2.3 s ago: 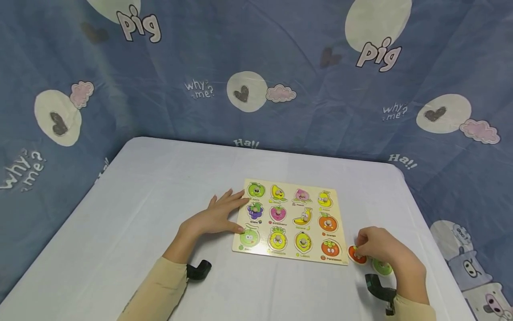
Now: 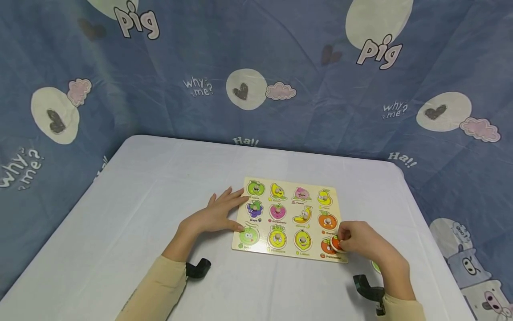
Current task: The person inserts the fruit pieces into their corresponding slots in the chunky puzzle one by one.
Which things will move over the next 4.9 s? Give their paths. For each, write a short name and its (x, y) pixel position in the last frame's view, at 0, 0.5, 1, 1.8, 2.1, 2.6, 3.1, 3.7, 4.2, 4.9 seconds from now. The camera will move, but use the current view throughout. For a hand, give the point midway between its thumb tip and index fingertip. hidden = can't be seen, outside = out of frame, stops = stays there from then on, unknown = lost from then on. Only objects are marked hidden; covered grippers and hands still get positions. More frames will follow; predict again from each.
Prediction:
right hand: (332, 243) (325, 244) (322, 246) (323, 244) (333, 239) (347, 240) (361, 249) (373, 257) (376, 261) (367, 253)

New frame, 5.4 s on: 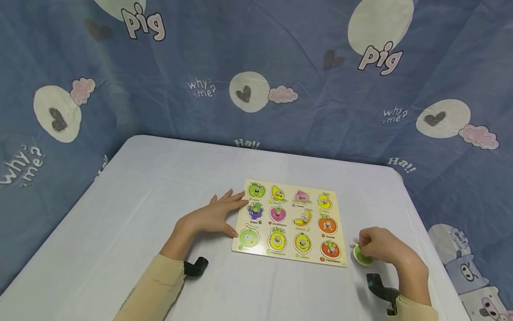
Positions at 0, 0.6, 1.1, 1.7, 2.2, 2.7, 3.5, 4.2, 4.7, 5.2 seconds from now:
green melon puzzle piece: (363, 255) (342, 242) (330, 241) (314, 239) (302, 236) (292, 235) (275, 237) (259, 238) (250, 237) (248, 238)
right hand: (356, 250) (334, 240) (320, 238) (307, 237) (294, 234) (284, 234) (266, 234) (250, 236) (243, 236) (239, 235)

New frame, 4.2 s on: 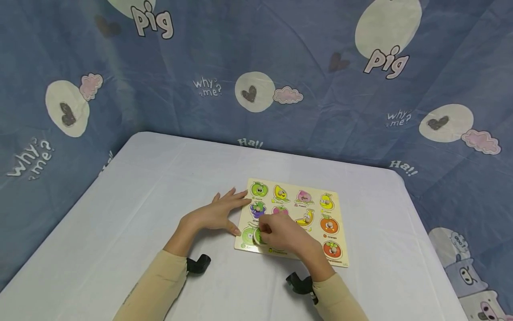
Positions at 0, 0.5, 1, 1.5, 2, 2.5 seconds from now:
green melon puzzle piece: (261, 236) (253, 235) stops
right hand: (253, 234) (246, 234) stops

